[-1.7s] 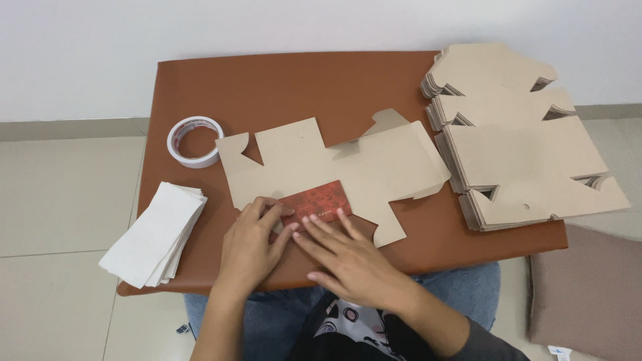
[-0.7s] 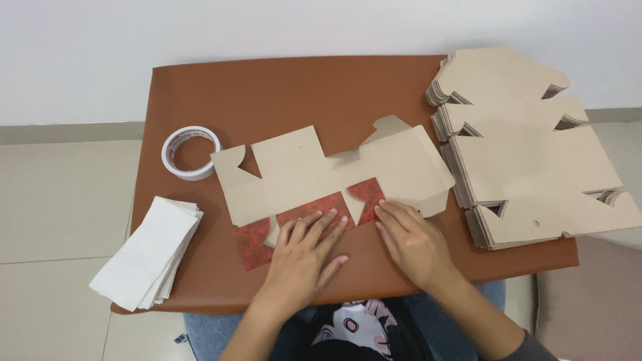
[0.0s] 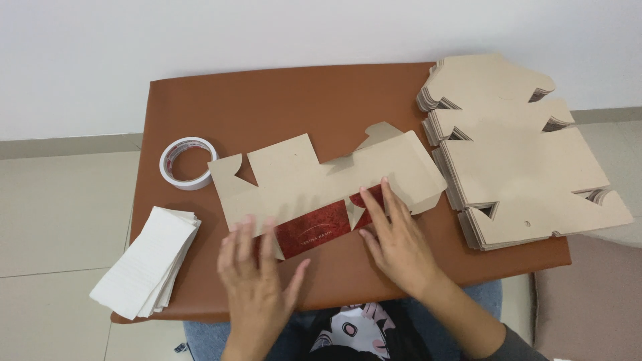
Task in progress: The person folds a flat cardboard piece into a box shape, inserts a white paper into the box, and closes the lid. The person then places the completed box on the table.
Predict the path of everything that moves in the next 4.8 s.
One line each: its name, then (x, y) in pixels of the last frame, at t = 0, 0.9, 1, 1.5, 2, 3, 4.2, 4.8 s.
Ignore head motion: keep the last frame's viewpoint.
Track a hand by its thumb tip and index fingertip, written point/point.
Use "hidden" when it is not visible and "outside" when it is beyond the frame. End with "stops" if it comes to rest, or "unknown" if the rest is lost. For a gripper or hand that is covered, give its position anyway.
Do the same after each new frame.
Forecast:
foldable cardboard box with red printed sides: (321, 191) (339, 201) (339, 201) (334, 209) (334, 204) (342, 206) (338, 181) (339, 182)
left hand: (307, 259)/(270, 223) (382, 305)/(389, 278) (363, 310)/(360, 267) (300, 305)/(299, 263) (301, 277)/(286, 280) (343, 273)/(322, 235) (358, 230)/(357, 223) (364, 232)/(364, 211)
right hand: (360, 231)/(362, 189) (391, 242)/(376, 245) (407, 250)/(395, 250) (377, 306)/(375, 259) (408, 274)/(396, 258) (384, 287)/(377, 282) (383, 229)/(374, 232) (390, 234)/(380, 224)

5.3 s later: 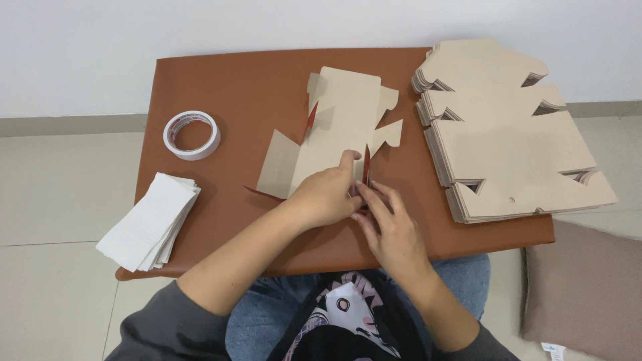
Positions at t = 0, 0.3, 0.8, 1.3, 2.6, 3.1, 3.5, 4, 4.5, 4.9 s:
foldable cardboard box with red printed sides: (332, 148) (329, 144) (327, 138) (325, 155) (320, 150) (319, 149) (324, 157) (332, 152) (324, 149) (324, 149)
left hand: (358, 202)/(355, 161) (355, 201)/(355, 155) (267, 174)/(289, 164) (330, 189)/(329, 189) (339, 192)/(346, 194) (340, 200)/(346, 197) (332, 203)/(332, 214) (269, 164)/(283, 152) (294, 207)/(292, 204) (307, 217)/(302, 209)
right hand: (357, 213)/(358, 185) (364, 209)/(359, 189) (396, 191)/(387, 182) (382, 231)/(367, 201) (356, 206)/(363, 206) (357, 213)/(352, 185) (437, 159)/(391, 131) (366, 208)/(364, 207) (327, 193)/(326, 188) (321, 189)/(319, 188)

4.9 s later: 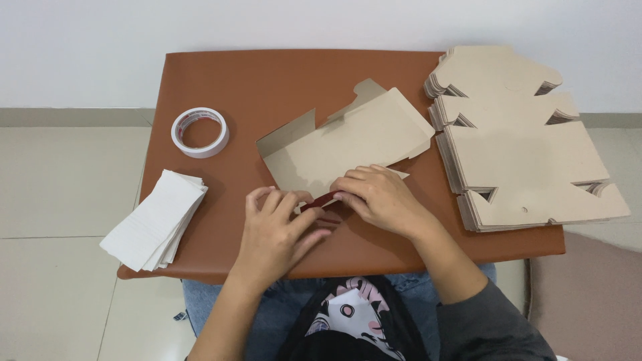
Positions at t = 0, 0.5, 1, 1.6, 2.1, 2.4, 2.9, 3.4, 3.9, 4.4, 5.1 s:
foldable cardboard box with red printed sides: (339, 152) (338, 149) (344, 149) (344, 149) (333, 150) (332, 148) (332, 150) (328, 135) (337, 145) (331, 147) (329, 146)
left hand: (320, 223)/(315, 213) (315, 206)/(313, 206) (328, 206)/(317, 198) (318, 196)/(316, 193) (319, 196)/(319, 191) (319, 196)/(319, 194) (277, 208)/(292, 193) (358, 209)/(353, 199) (319, 171)/(325, 165) (288, 170)/(292, 169) (319, 177)/(312, 180)
right hand: (334, 194)/(332, 193) (332, 196)/(333, 198) (344, 193)/(332, 193) (388, 191)/(381, 185) (351, 188)/(346, 188) (339, 192)/(334, 194) (361, 180)/(351, 182) (366, 204)/(353, 192) (359, 202)/(372, 194) (370, 195)/(380, 204) (364, 193)/(361, 192)

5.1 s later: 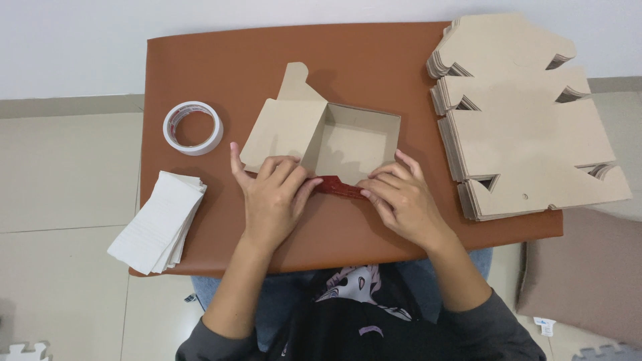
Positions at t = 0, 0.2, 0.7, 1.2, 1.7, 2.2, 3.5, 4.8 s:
foldable cardboard box with red printed sides: (326, 140) (326, 140) (326, 141) (325, 142) (322, 151) (327, 155) (308, 154) (313, 141)
left hand: (317, 176)/(310, 180) (313, 176)/(306, 178) (323, 179)/(320, 185) (336, 186)/(339, 186) (325, 230)/(307, 179) (237, 209)/(253, 185) (216, 106)/(239, 108) (258, 98)/(255, 83)
right hand: (363, 190)/(360, 187) (364, 189)/(361, 187) (361, 191)/(358, 188) (360, 194)/(352, 188) (382, 168)/(375, 157) (319, 223)/(313, 225) (395, 76)/(373, 89) (366, 111)/(376, 101)

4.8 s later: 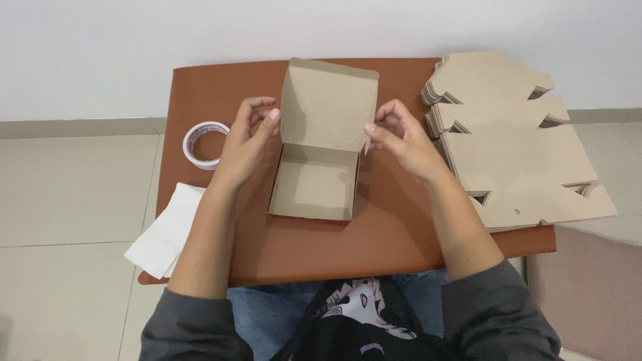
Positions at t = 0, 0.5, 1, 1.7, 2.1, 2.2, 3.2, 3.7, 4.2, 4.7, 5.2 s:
foldable cardboard box with red printed sides: (321, 153) (317, 162) (324, 161) (321, 167) (320, 167) (322, 166) (319, 160) stops
white paper sheet: (167, 230) (167, 230) (167, 230) (165, 234) (150, 237) (137, 228) (308, 188) (310, 193) (304, 185) (303, 187) (311, 183)
left hand: (274, 114)/(271, 102) (275, 159)/(277, 129) (282, 161)/(274, 128) (285, 162)/(274, 128) (283, 163)/(272, 128) (285, 161)/(273, 128) (274, 159)/(274, 130) stops
right hand: (368, 128)/(376, 120) (359, 168)/(373, 128) (213, 251)/(200, 243) (188, 247)/(188, 240) (174, 236)/(174, 236) (165, 228)/(160, 226) (326, 190)/(321, 187) (335, 202)/(331, 194) (331, 201)/(321, 184) (334, 201)/(327, 193) (342, 176)/(340, 172)

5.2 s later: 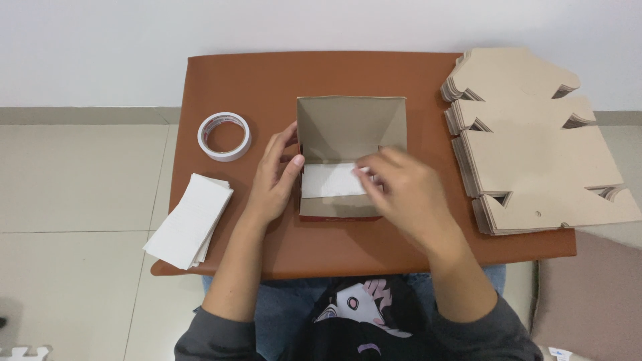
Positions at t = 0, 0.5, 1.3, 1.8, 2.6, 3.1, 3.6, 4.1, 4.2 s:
foldable cardboard box with red printed sides: (346, 157) (347, 164) (348, 180) (354, 179) stops
left hand: (301, 157)/(299, 124) (308, 168)/(300, 130) (304, 201)/(313, 155) (309, 194)/(318, 149) (307, 187)/(312, 143) (305, 184)/(310, 143) (304, 170)/(305, 133) stops
right hand: (365, 174)/(364, 169) (392, 159)/(404, 140) (382, 201)/(392, 155) (389, 189)/(393, 156) (396, 182)/(397, 149) (393, 187)/(401, 151) (407, 172)/(414, 143) (404, 174)/(413, 145) (402, 176)/(411, 147)

